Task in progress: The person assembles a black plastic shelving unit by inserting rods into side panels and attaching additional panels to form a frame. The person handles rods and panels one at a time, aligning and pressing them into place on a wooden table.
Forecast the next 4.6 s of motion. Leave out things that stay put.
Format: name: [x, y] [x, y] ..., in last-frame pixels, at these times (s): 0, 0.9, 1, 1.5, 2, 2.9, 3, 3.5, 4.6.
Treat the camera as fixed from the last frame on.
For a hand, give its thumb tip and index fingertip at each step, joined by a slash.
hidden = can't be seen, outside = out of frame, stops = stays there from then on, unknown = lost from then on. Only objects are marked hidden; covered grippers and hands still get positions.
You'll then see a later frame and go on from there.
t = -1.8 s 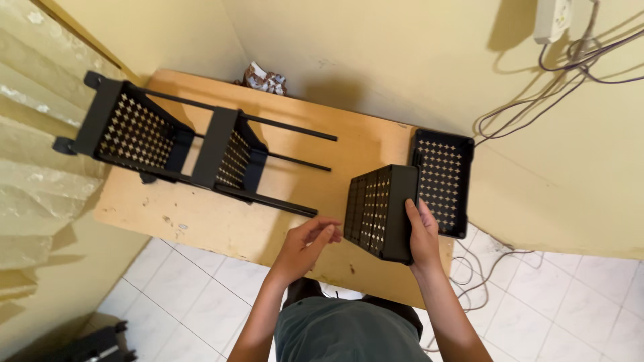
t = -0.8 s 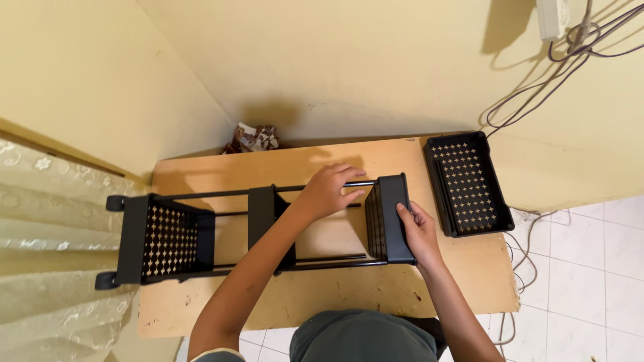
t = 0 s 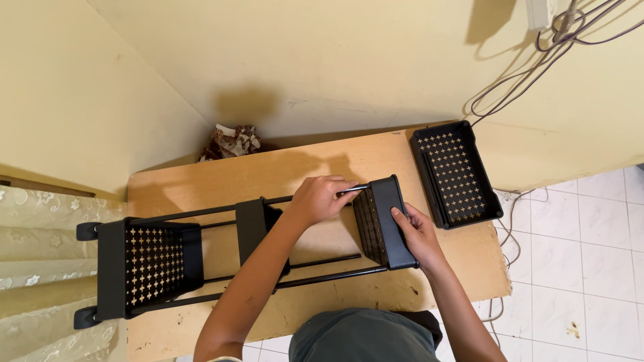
left hand: [356, 195]/[356, 186] [354, 193]/[352, 185] [353, 193]/[351, 185] [351, 192]/[348, 186] [352, 192]/[348, 185] [359, 235]/[355, 221] [366, 268]/[361, 250] [371, 276]/[369, 265] [363, 284]/[360, 270]
right hand: [394, 210]/[384, 213] [449, 149]/[421, 157] [473, 137]/[449, 142] [407, 136]/[408, 155] [399, 136]/[404, 156] [399, 233]/[392, 246] [396, 238]/[385, 243] [395, 237]/[382, 241] [392, 242]/[381, 246]

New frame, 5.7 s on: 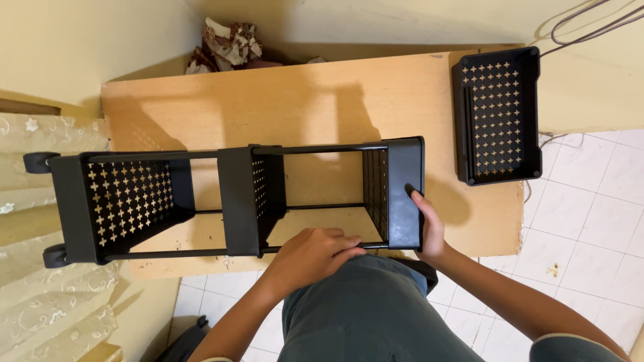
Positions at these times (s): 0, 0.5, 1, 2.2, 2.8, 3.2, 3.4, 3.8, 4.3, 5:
black wheeled shelf frame with rods: [231, 201] [226, 192] [234, 199] [228, 177] [222, 180] [227, 186] [224, 186] [225, 191] [231, 196] [226, 192]
black perforated plastic shelf tray: [396, 194] [394, 188] [401, 187] [392, 174] [387, 176] [395, 182] [392, 180] [392, 187] [392, 185] [388, 176]
left hand: [361, 254]/[359, 243] [358, 249]/[356, 239] [372, 255]/[364, 237] [366, 143]/[366, 140] [366, 143]/[364, 142] [362, 144]/[351, 147] [362, 142]/[348, 148] [363, 145]/[350, 143] [372, 249]/[363, 218] [368, 245]/[367, 232]
right hand: [417, 195]/[399, 194] [423, 195]/[404, 193] [449, 180]/[424, 199] [410, 102]/[422, 127] [408, 104]/[421, 127] [425, 91]/[429, 118] [418, 100]/[428, 121] [422, 99]/[426, 125] [427, 167]/[407, 174] [429, 174]/[400, 186]

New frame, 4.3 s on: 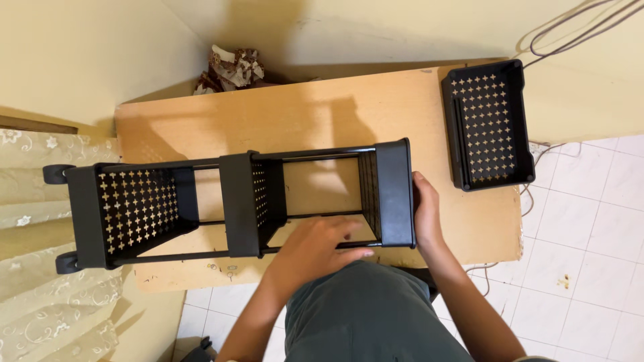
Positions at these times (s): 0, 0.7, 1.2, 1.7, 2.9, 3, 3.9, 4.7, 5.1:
black wheeled shelf frame with rods: [235, 205] [231, 201] [232, 193] [232, 176] [238, 172] [241, 176] [250, 177] stops
black perforated plastic shelf tray: [388, 194] [384, 185] [386, 178] [382, 162] [382, 147] [383, 148] [383, 157] stops
left hand: [369, 252]/[360, 223] [365, 249]/[364, 237] [338, 250]/[333, 245] [321, 223]/[315, 217] [328, 236]/[328, 230] [328, 238]/[330, 231] [342, 244]/[336, 235] [355, 240]/[355, 232] [354, 240]/[354, 232]
right hand: [420, 176]/[402, 183] [422, 182]/[396, 194] [390, 228]/[389, 217] [376, 215]/[374, 207] [388, 208]/[385, 205] [391, 206]/[386, 201] [395, 200]/[389, 196] [393, 202]/[388, 199] [393, 203]/[389, 202]

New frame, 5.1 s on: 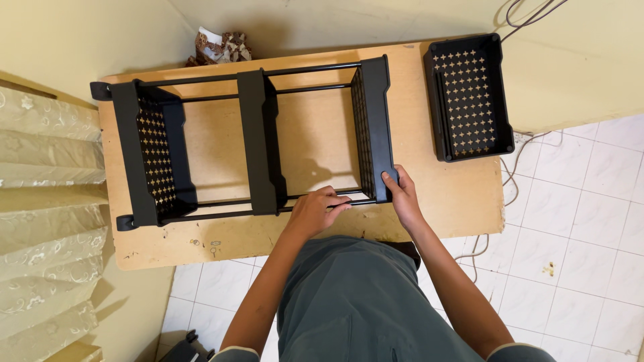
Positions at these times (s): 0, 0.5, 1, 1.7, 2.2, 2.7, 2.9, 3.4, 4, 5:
left hand: [348, 208]/[348, 201] [347, 208]/[347, 202] [346, 209]/[347, 200] [343, 210]/[337, 206] [344, 206]/[334, 208] [342, 205]/[331, 203] [344, 205]/[331, 201] [346, 202]/[337, 200] [351, 204]/[338, 207] [351, 209]/[332, 204]
right hand: [385, 173]/[381, 174] [384, 174]/[378, 172] [380, 174]/[377, 174] [379, 163]/[365, 174] [387, 164]/[369, 169] [389, 170]/[375, 168] [386, 167]/[375, 165] [404, 156]/[376, 166] [384, 163]/[367, 167] [398, 170]/[375, 178]

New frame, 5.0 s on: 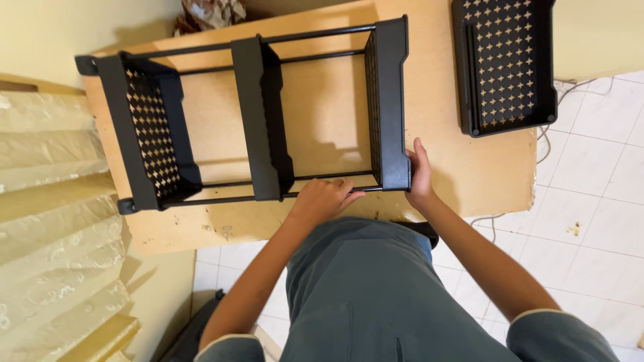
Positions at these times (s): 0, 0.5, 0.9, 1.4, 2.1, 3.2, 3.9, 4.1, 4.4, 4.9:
black wheeled shelf frame with rods: [245, 121] [244, 125] [241, 128] [228, 122] [238, 138] [242, 179] [241, 171] [240, 165] [243, 155] [238, 152]
black perforated plastic shelf tray: [388, 106] [389, 110] [397, 115] [404, 127] [424, 141] [422, 159] [423, 156] [421, 152] [421, 151] [415, 147]
left hand: [362, 195]/[341, 189] [336, 199]/[321, 190] [332, 193]/[318, 183] [329, 179]/[322, 178] [366, 201]/[335, 204] [385, 222]/[367, 213] [386, 219]/[356, 210] [385, 217]/[352, 210] [382, 218]/[351, 208] [379, 218]/[347, 209]
right hand: [417, 145]/[390, 154] [400, 191]/[398, 175] [395, 186]/[396, 179] [402, 184]/[399, 173] [432, 171]/[420, 162] [441, 155]/[420, 156] [430, 156]/[410, 159] [427, 156]/[409, 159] [425, 159]/[410, 159] [420, 162]/[408, 164]

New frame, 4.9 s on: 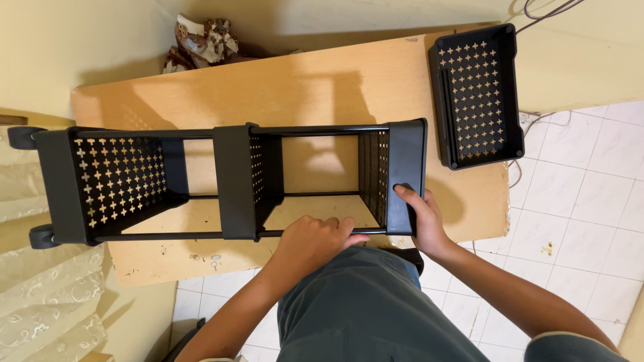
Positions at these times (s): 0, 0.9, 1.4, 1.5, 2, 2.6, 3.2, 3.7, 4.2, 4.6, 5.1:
black wheeled shelf frame with rods: [229, 183] [233, 188] [235, 173] [236, 170] [235, 171] [247, 187] [292, 198] [343, 216] stops
black perforated plastic shelf tray: [396, 178] [402, 187] [405, 176] [404, 174] [403, 175] [418, 184] [443, 194] [485, 209] stops
left hand: [365, 244]/[334, 235] [363, 192]/[352, 171] [371, 136]/[367, 127] [370, 135]/[367, 127] [371, 137]/[368, 133] [368, 136]/[362, 127] [389, 210]/[389, 188] [454, 247]/[456, 243] [465, 241]/[462, 237] [468, 209]/[465, 205] [454, 176]/[451, 168]
right hand: [402, 190]/[391, 191] [466, 124]/[446, 141] [409, 73]/[416, 111] [406, 78]/[419, 113] [399, 89]/[419, 119] [434, 161]/[417, 140] [408, 228]/[394, 215] [460, 243]/[444, 237] [486, 218]/[472, 217] [477, 195]/[468, 193] [462, 159]/[464, 153]

